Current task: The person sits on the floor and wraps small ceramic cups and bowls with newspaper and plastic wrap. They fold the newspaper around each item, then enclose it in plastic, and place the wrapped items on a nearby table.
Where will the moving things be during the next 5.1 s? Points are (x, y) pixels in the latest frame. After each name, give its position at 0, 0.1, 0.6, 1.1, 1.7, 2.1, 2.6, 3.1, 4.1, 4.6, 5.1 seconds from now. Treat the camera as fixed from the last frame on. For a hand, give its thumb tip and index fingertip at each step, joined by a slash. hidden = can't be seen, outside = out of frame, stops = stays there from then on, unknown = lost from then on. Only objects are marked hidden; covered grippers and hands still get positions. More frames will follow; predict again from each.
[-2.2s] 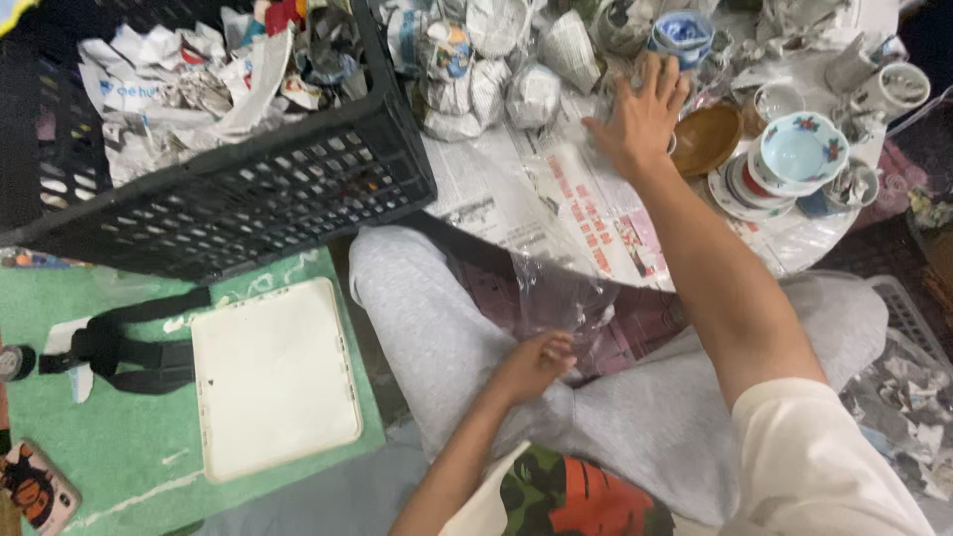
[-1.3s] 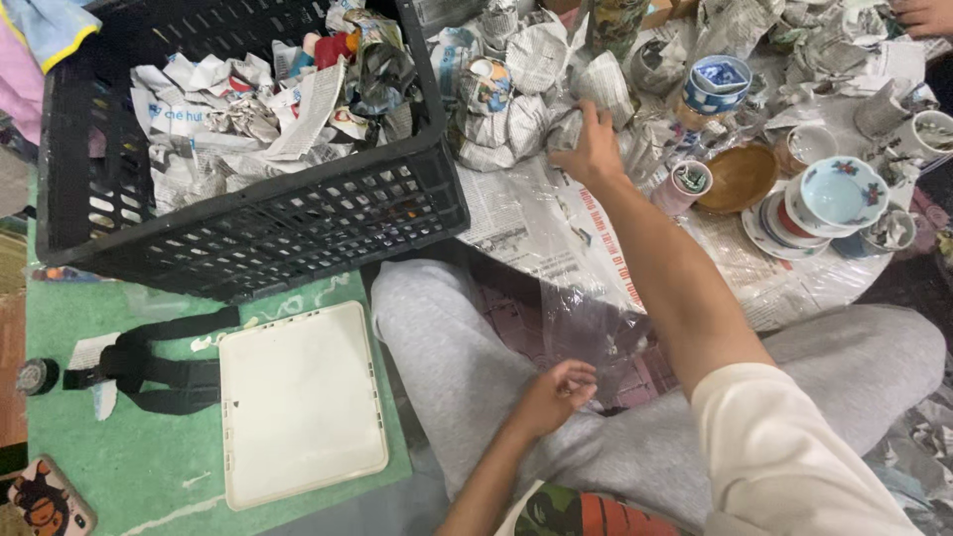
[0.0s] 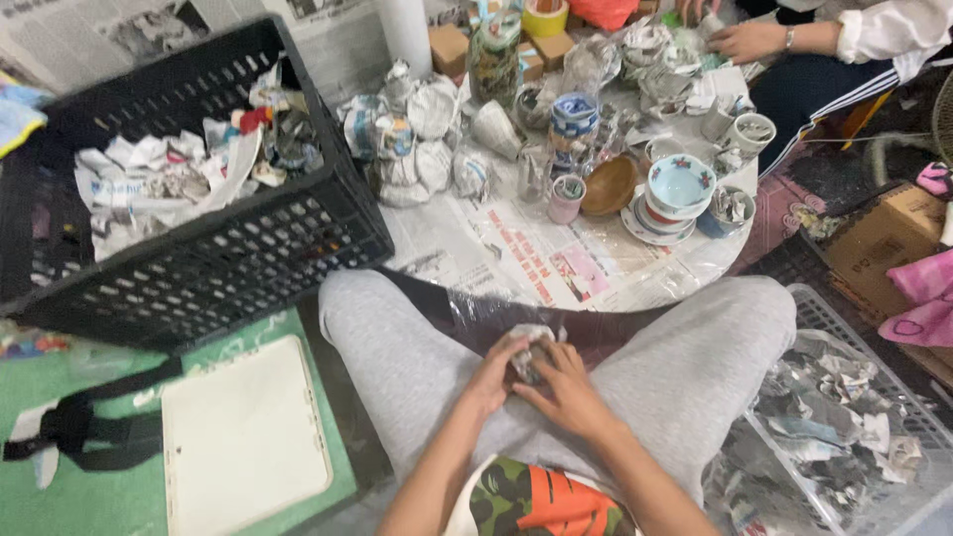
white cup with teal center: hidden hidden hidden hidden hidden hidden hidden (511, 351) (531, 340) (537, 322) (553, 266)
newspaper piece with blue headline: (527, 353) (528, 352) (531, 348) (534, 352) (506, 340) (517, 349) (529, 349) (522, 356) (539, 372) (534, 352) (527, 333)
left hand: (527, 341)/(533, 328) (531, 346)/(533, 331) (540, 358)/(533, 326) (548, 361)/(542, 330) (477, 318)/(501, 312) (507, 346)/(506, 311) (514, 358)/(523, 310) (489, 319)/(527, 323) (498, 327)/(520, 328) (497, 329)/(510, 320) (491, 322)/(502, 315)
right hand: (520, 391)/(529, 360) (521, 391)/(529, 356) (526, 386)/(538, 342) (544, 372)/(547, 345) (542, 399)/(542, 387) (532, 361)/(539, 356) (542, 352)/(557, 329) (542, 351)/(546, 321) (545, 339)/(549, 324) (553, 314)/(553, 306) (573, 263)/(571, 263)

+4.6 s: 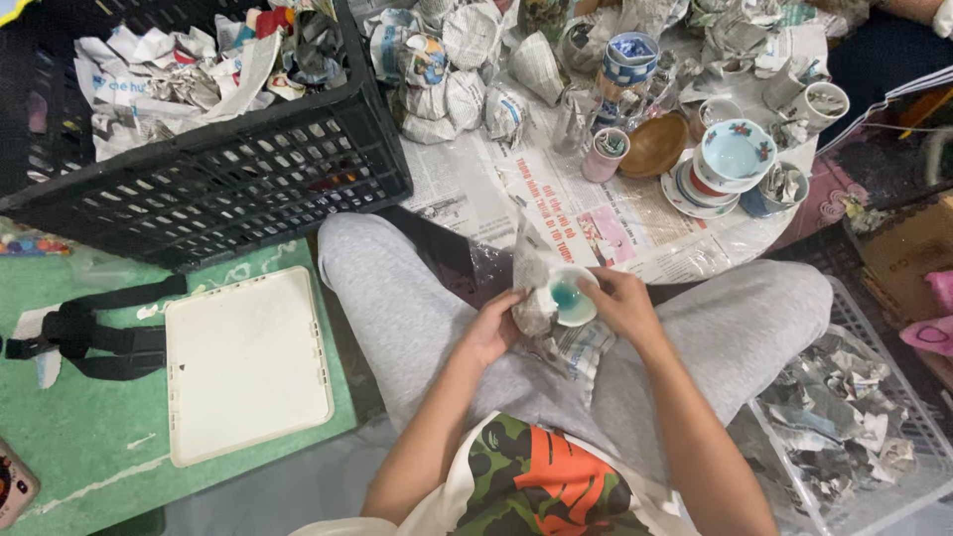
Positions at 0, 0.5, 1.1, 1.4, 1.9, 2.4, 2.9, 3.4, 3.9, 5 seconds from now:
white cup with teal center: (570, 296) (595, 236) (594, 220) stops
newspaper piece with blue headline: (554, 322) (550, 302) (548, 301) (541, 296) (541, 308) (546, 294) (543, 348) (535, 400) (553, 328) (569, 296)
left hand: (518, 294)/(532, 286) (513, 287)/(524, 280) (516, 284)/(519, 279) (516, 283)/(517, 278) (513, 284)/(524, 276) (517, 291)/(504, 264) (498, 307)/(511, 302) (518, 345)/(540, 318) (531, 307)/(537, 296) (533, 309)/(542, 296)
right hand: (582, 286)/(582, 277) (610, 233)/(606, 233) (605, 228)/(624, 217) (565, 293)/(580, 272) (553, 305)/(554, 297) (575, 303)/(616, 260) (606, 332)/(591, 317) (576, 356)/(573, 362) (568, 325)/(576, 294) (571, 314)/(571, 301)

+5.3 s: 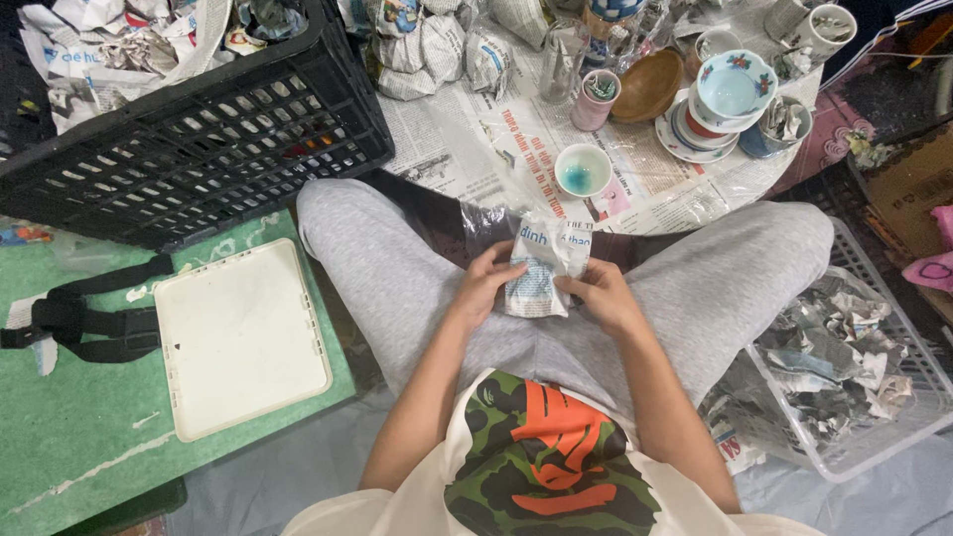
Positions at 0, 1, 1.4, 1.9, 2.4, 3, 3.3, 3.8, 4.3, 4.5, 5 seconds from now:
newspaper piece with blue headline: (546, 266) (560, 296) (524, 297) (539, 283) (526, 295) (534, 267) (537, 264) (568, 194) (583, 172) stops
left hand: (522, 270)/(521, 248) (536, 291)/(548, 294) (524, 265)/(537, 278) (526, 274)/(531, 265) (521, 271)/(530, 270) (542, 281)/(543, 273) (537, 274)/(534, 262) (567, 194)/(557, 188) (567, 172)/(574, 163) (574, 181)/(578, 152) (589, 193)/(583, 135)
right hand: (557, 282)/(552, 271) (573, 277)/(566, 261) (530, 289)/(525, 277) (549, 287)/(549, 262) (537, 310)/(531, 274) (552, 273)/(556, 257) (553, 269)/(551, 256) (583, 192)/(593, 188) (590, 164)/(597, 155) (585, 162)/(588, 152) (585, 156)/(608, 136)

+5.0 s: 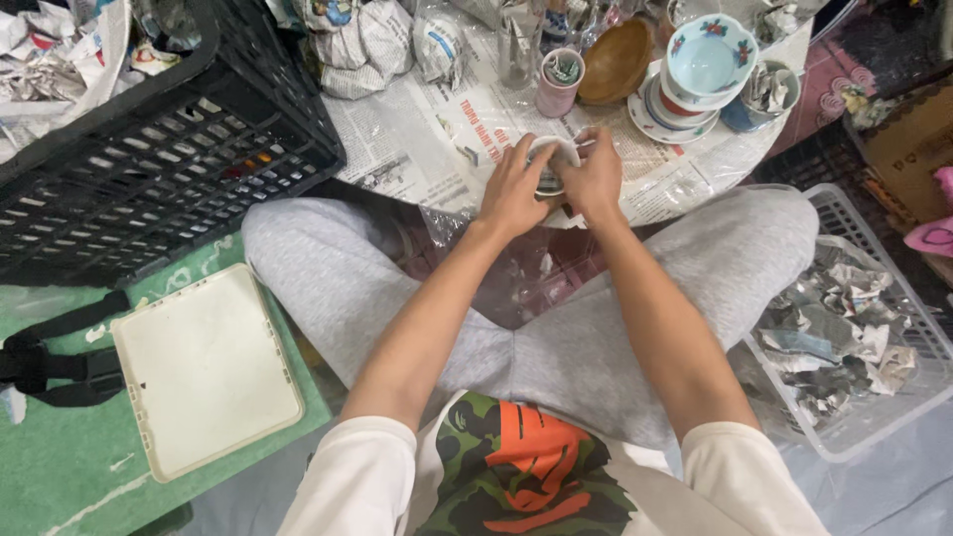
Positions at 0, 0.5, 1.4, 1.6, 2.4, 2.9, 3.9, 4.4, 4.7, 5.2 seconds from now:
white cup with teal center: (551, 165) (572, 130) (603, 58) (603, 60) (613, 58) stops
newspaper piece with blue headline: (549, 176) (567, 140) (604, 68) (602, 69) (612, 66) stops
newspaper piece with dark photo: (438, 48) (438, 48) (438, 48) (438, 48) (430, 37) (453, 83) (516, 176) (509, 189) stops
left hand: (561, 199)/(550, 136) (587, 169)/(578, 124) (507, 157)/(511, 142) (500, 168)/(505, 154) (491, 266)/(496, 255) (492, 246)/(475, 205) (485, 184)/(481, 158) (488, 213)/(489, 158) (492, 211)/(493, 168) (491, 214)/(489, 167)
right hand: (555, 157)/(580, 133) (582, 136)/(585, 118) (623, 22)/(631, 11) (630, 36)/(633, 21) (434, 64)/outside (446, 105)/(448, 39) (506, 212)/(520, 131) (506, 219)/(514, 153) (506, 219)/(510, 159) (503, 216)/(520, 195)

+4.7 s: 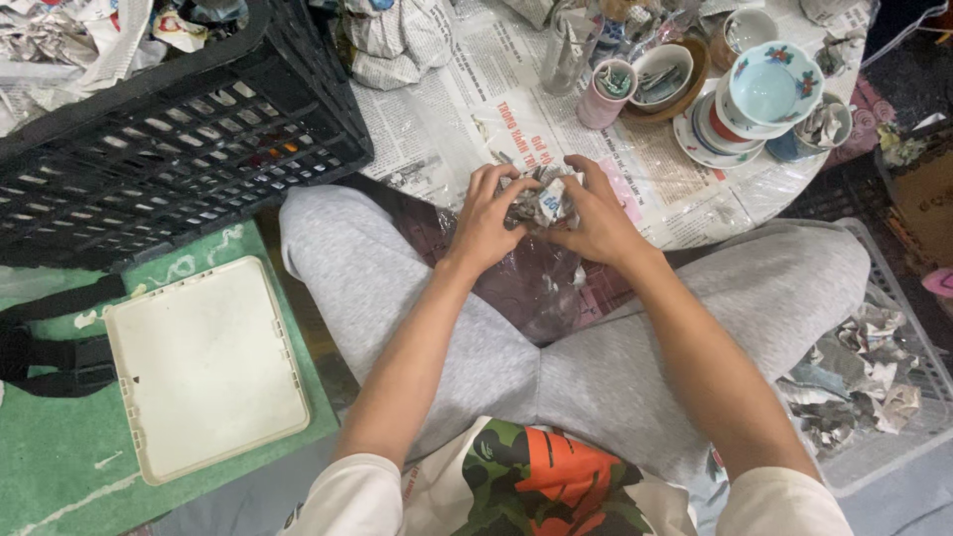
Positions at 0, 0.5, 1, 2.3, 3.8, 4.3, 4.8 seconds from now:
small blue and white cup: hidden hidden hidden hidden (548, 198) (600, 155) (605, 155)
newspaper piece with dark photo: (542, 199) (532, 204) (544, 205) (549, 227) (524, 203) (524, 199) (513, 215)
left hand: (526, 227)/(535, 183) (525, 229)/(530, 182) (510, 226)/(531, 183) (509, 222)/(536, 180) (499, 191)/(490, 184) (471, 206)/(481, 177) (468, 188)/(447, 150)
right hand: (541, 238)/(551, 174) (543, 237)/(564, 217) (554, 253)/(561, 189) (564, 239)/(561, 203) (542, 235)/(557, 194) (575, 184)/(601, 170) (586, 180)/(612, 153)

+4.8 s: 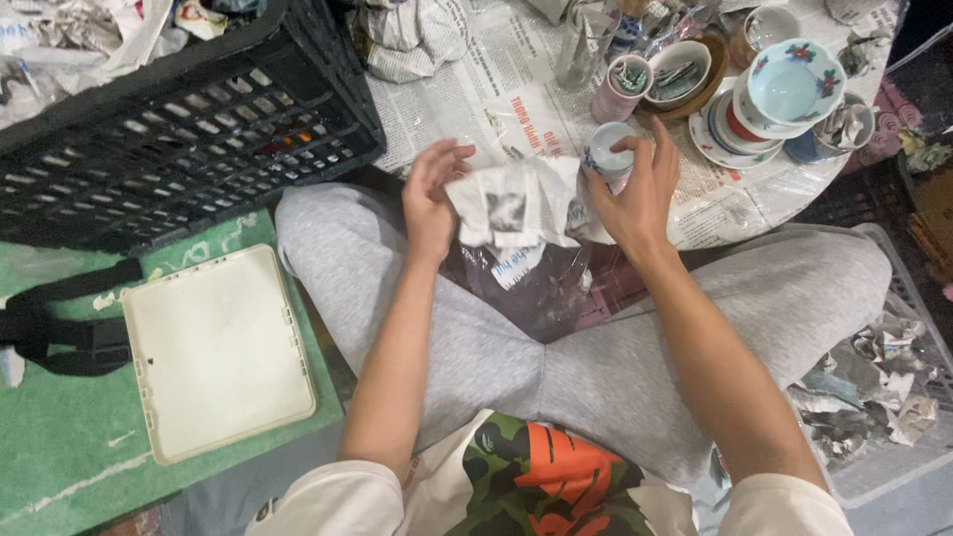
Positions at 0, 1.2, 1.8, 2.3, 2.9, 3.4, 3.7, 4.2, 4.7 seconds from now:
newspaper piece with dark photo: (515, 208) (545, 263) (575, 281) (560, 209) (565, 230) (516, 153) (522, 159) (531, 161) (539, 163)
left hand: (473, 183)/(453, 144) (492, 250)/(517, 232) (533, 284)/(561, 266) (528, 242)/(544, 201) (498, 206)/(526, 208) (499, 194)/(489, 160) (512, 205)/(498, 165) (523, 213)/(505, 173) (527, 215)/(511, 176)
right hand: (591, 176)/(618, 149) (590, 233)/(585, 199) (577, 215)/(575, 220) (589, 219)/(603, 163) (621, 215)/(590, 213) (620, 164)/(619, 132) (556, 227)/(541, 195) (534, 236)/(520, 216) (549, 216)/(546, 168)

